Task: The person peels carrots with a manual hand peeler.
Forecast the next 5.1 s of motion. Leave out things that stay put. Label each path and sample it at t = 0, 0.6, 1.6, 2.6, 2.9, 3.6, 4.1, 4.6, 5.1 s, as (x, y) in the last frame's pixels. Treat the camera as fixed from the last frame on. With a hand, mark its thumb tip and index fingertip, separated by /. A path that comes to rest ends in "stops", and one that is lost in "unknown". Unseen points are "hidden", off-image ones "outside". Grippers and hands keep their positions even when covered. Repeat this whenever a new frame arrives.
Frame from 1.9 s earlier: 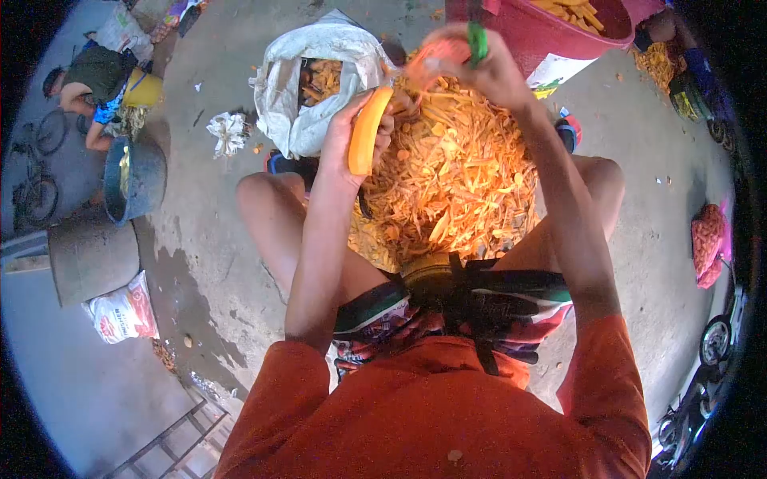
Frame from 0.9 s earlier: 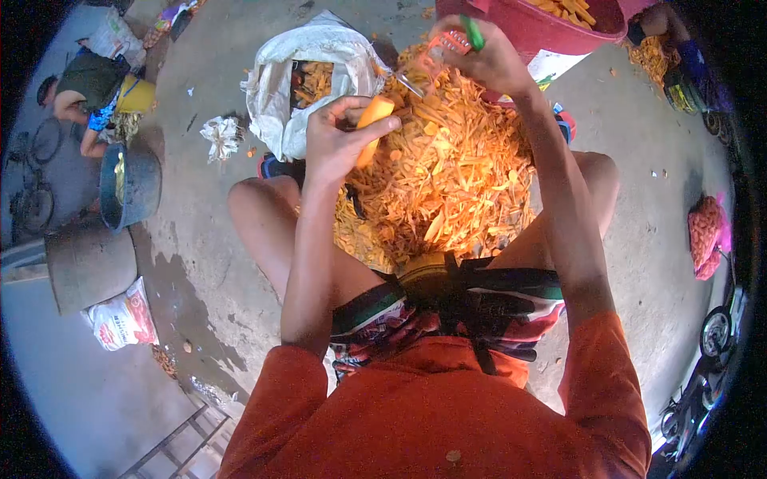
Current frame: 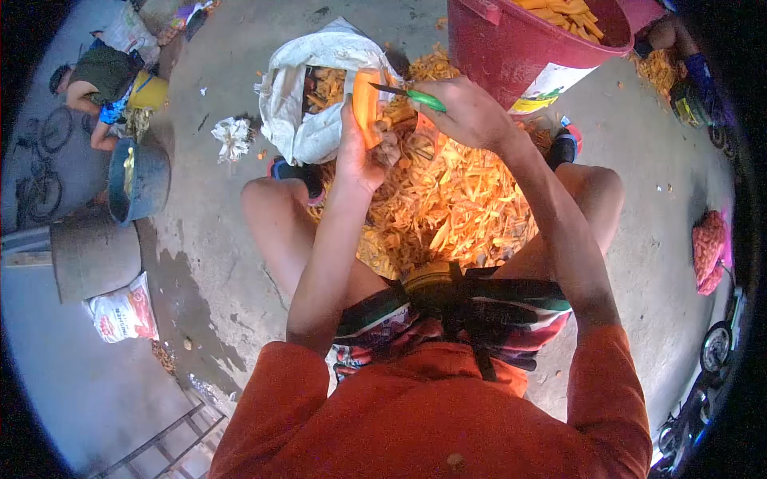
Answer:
green-handled knife: (411, 96) (414, 90) (479, 83) (470, 76) (475, 73) (482, 68) (478, 77) (474, 81) (422, 85)
orange hand peeler: (423, 132) (425, 128) (493, 125) (476, 110) (481, 114) (482, 110) (475, 107) (488, 122) (429, 125)
white woven sack of carrots: (324, 91) (324, 91) (323, 92) (343, 92) (321, 60) (331, 77) (358, 105) (337, 86) (337, 86)
long thick carrot: (367, 107) (380, 98) hidden hidden hidden hidden hidden hidden hidden
slender carrot: hidden hidden hidden hidden hidden hidden hidden (306, 68) (384, 83)
left hand: (346, 99)/(381, 109) (350, 103)/(376, 114) (352, 123)/(349, 129) (376, 100)/(358, 104) (333, 49)/(329, 65) (377, 23)/(364, 15) (317, 95)/(314, 89) (302, 69)/(305, 61) (397, 85)/(391, 82)
right hand: (419, 104)/(423, 96) (421, 102)/(425, 96) (478, 94)/(495, 92) (472, 84)/(478, 76) (476, 82)/(485, 78) (477, 81)/(489, 77) (474, 85)/(481, 79) (478, 95)/(480, 85) (432, 101)/(427, 87)

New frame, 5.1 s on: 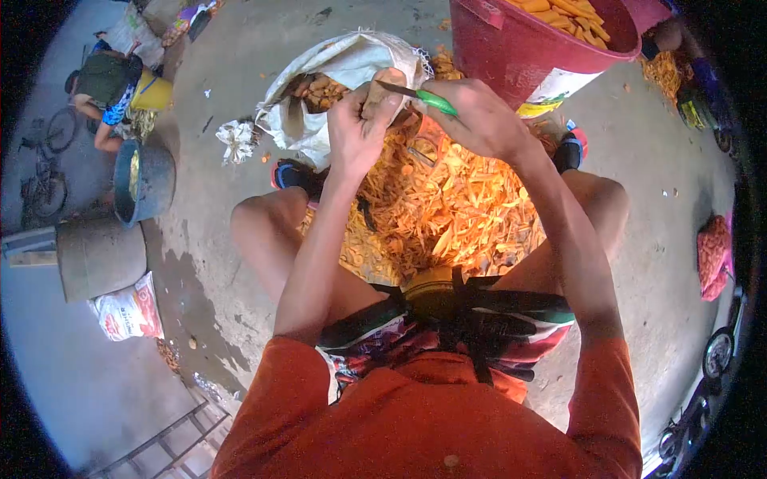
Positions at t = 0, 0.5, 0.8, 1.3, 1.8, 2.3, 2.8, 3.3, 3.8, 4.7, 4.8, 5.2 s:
green-handled knife: (421, 96) (476, 63) (406, 111) (476, 84) (429, 98) (404, 120) (400, 116) (402, 108) (411, 90) (415, 81) (419, 76) (420, 101)
orange hand peeler: (428, 138) (479, 105) (471, 112) (456, 126) (436, 144) (416, 172) (416, 149) (417, 142) (424, 124) (429, 121) (432, 120) (436, 135)
slender carrot: (382, 93) (357, 109) (376, 113) (396, 126) (398, 119) (376, 97) (373, 89) (374, 81) (389, 96) (380, 96) (381, 89) (381, 101)
left hand: (394, 96)/(389, 92) (332, 90)/(372, 113) (369, 103)/(388, 111) (383, 114)/(400, 124) (406, 158)/(389, 76) (392, 130)/(360, 74) (400, 128)/(354, 66) (406, 120)/(352, 63) (405, 128)/(368, 75) (380, 130)/(372, 70) (381, 121)/(373, 71) (375, 136)/(370, 74)
right hand: (430, 113)/(426, 98) (473, 77)/(480, 74) (432, 112)/(427, 101) (480, 113)/(490, 108) (431, 122)/(433, 107) (404, 141)/(416, 133) (421, 132)/(414, 113) (424, 125)/(416, 105) (432, 105)/(434, 98) (435, 97)/(434, 87) (447, 91)/(450, 84) (431, 115)/(435, 105)

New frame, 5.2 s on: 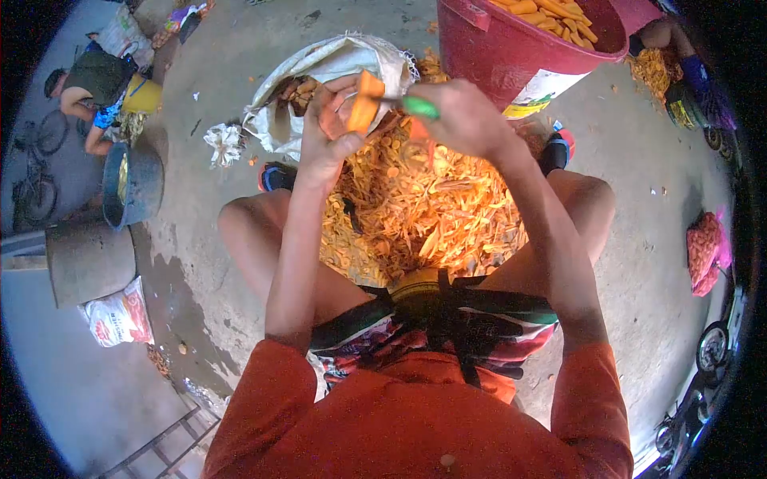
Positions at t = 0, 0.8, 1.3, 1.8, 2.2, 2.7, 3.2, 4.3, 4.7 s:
green-handled knife: (404, 103) (471, 47) (491, 33) (492, 35) (516, 28) (506, 31) (479, 54) (486, 53) (493, 44)
orange hand peeler: (419, 137) (419, 87) (436, 67) (438, 68) (454, 52) (452, 54) (410, 116) (408, 110) (431, 69)
slender carrot: (364, 103) (375, 127) (372, 131) (379, 128) (382, 139) (360, 139) (385, 119) (379, 124) (374, 129)
left hand: (358, 138)/(354, 77) (384, 172)/(376, 87) (378, 178)/(363, 91) (373, 175)/(366, 106) (370, 196)/(363, 109) (324, 135)/(357, 95) (386, 169)/(380, 77) (379, 170)/(364, 71) (373, 178)/(357, 83)
right hand: (415, 117)/(420, 107) (417, 97)/(412, 75) (432, 79)/(429, 60) (433, 70)/(432, 54) (452, 57)/(452, 36) (447, 49)/(448, 30) (416, 117)/(408, 85) (413, 105)/(409, 81) (421, 89)/(421, 60)

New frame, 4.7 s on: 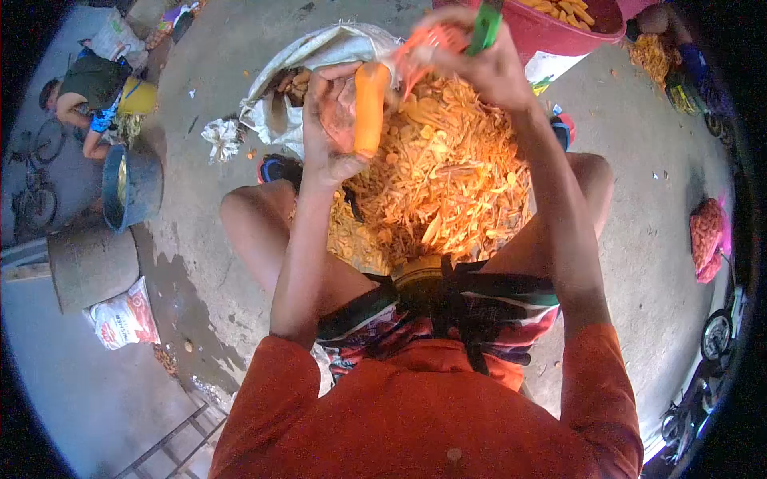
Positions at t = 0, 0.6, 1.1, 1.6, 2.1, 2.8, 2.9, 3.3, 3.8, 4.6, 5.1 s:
green-handled knife: (487, 22) (491, 17) (502, 11) (435, 57) (442, 65) (474, 80) (480, 82) (455, 77) (435, 88) (385, 84) (383, 87)
orange hand peeler: (424, 48) (421, 49) (428, 45) (428, 88) (453, 100) (488, 124) (493, 125) (459, 96) (456, 112) (400, 123) (395, 119)
slender carrot: (369, 110) (361, 104) (348, 96) (357, 81) (371, 93) hidden hidden hidden hidden hidden hidden
short stubby carrot: hidden hidden hidden hidden hidden hidden hidden hidden (265, 65) (350, 76) (349, 79)
left hand: (369, 158)/(350, 65) (339, 147)/(351, 72) (299, 133)/(337, 70) (339, 74)/(364, 98) (368, 95)/(378, 104) (320, 38)/(319, 34) (295, 67)/(285, 72) (306, 84)/(292, 82) (265, 61)/(261, 64) (360, 89)/(334, 71) (359, 95)/(333, 82)
right hand: (416, 68)/(414, 39) (415, 53)/(416, 30) (427, 42)/(428, 27) (425, 79)/(426, 61) (443, 89)/(452, 72) (483, 103)/(487, 90) (487, 108)/(489, 96) (458, 88)/(458, 76) (445, 113)/(446, 96) (394, 100)/(398, 89) (396, 100)/(390, 86)

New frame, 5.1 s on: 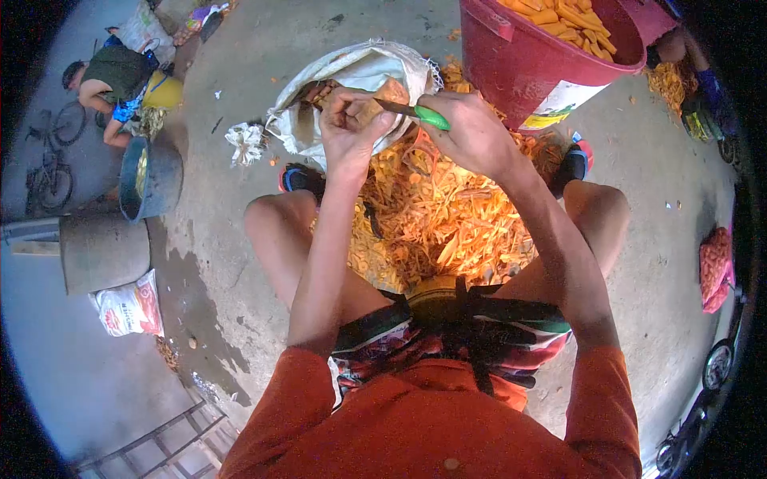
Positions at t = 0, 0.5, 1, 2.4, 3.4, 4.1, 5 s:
green-handled knife: (416, 111) (502, 72) (493, 73) (521, 60) (531, 60) (521, 64) (520, 63)
orange hand peeler: (425, 144) (502, 110) (448, 128) (462, 102) (467, 105) (463, 111) (459, 111)
short stubby carrot: (383, 101) (382, 131) (415, 151) (422, 153) (414, 145) (423, 154) (419, 160)
left hand: (392, 117)/(368, 102) (381, 124)/(381, 94) (435, 180)/(424, 127) (424, 195)/(417, 119) (421, 185)/(410, 117) (429, 198)/(419, 123) (425, 199)/(411, 126)
right hand: (428, 125)/(423, 111) (492, 95)/(495, 81) (458, 125)/(447, 99) (467, 104)/(463, 82) (473, 104)/(470, 85) (466, 108)/(462, 85) (464, 109)/(459, 86)

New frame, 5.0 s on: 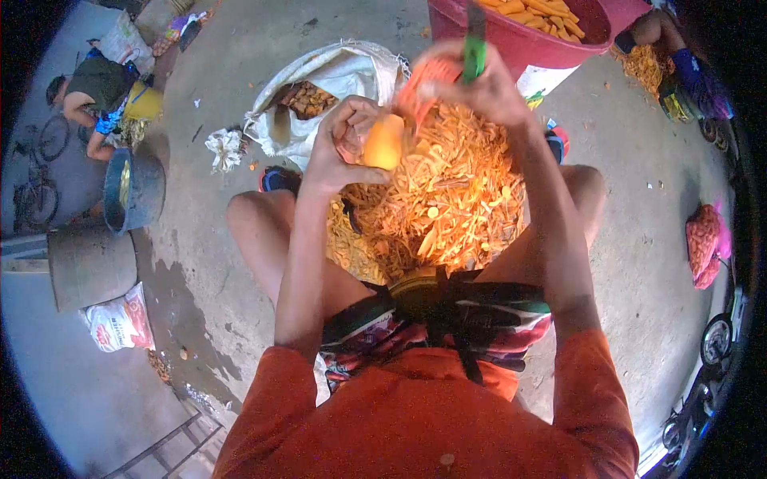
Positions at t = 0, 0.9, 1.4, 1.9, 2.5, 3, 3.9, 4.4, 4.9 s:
green-handled knife: (475, 43) (479, 41) (382, 111) (372, 117) (422, 109) (455, 80) (432, 98) (444, 89) (414, 101)
orange hand peeler: (419, 93) (427, 82) (399, 138) (390, 148) (437, 147) (465, 122) (445, 129) (460, 129) (432, 135)
short stubby carrot: (383, 143) (382, 129) (348, 116) (351, 111) (447, 19) hidden hidden hidden hidden
large carrot with dark blemishes: hidden hidden hidden hidden hidden hidden hidden (274, 99) (331, 114)
left hand: (391, 179)/(375, 112) (385, 165)/(378, 101) (318, 94)/(355, 109) (328, 98)/(355, 103) outside/(453, 33) (359, 135)/(347, 125) (340, 113)/(326, 115) (255, 110)/(244, 101) (314, 99)/(348, 102)
right hand: (423, 91)/(418, 70) (428, 84)/(425, 64) (396, 134)/(397, 113) (383, 132)/(386, 118) (432, 135)/(444, 120) (458, 105)/(470, 90) (440, 117)/(449, 104) (451, 114)/(458, 95) (427, 124)/(428, 103)

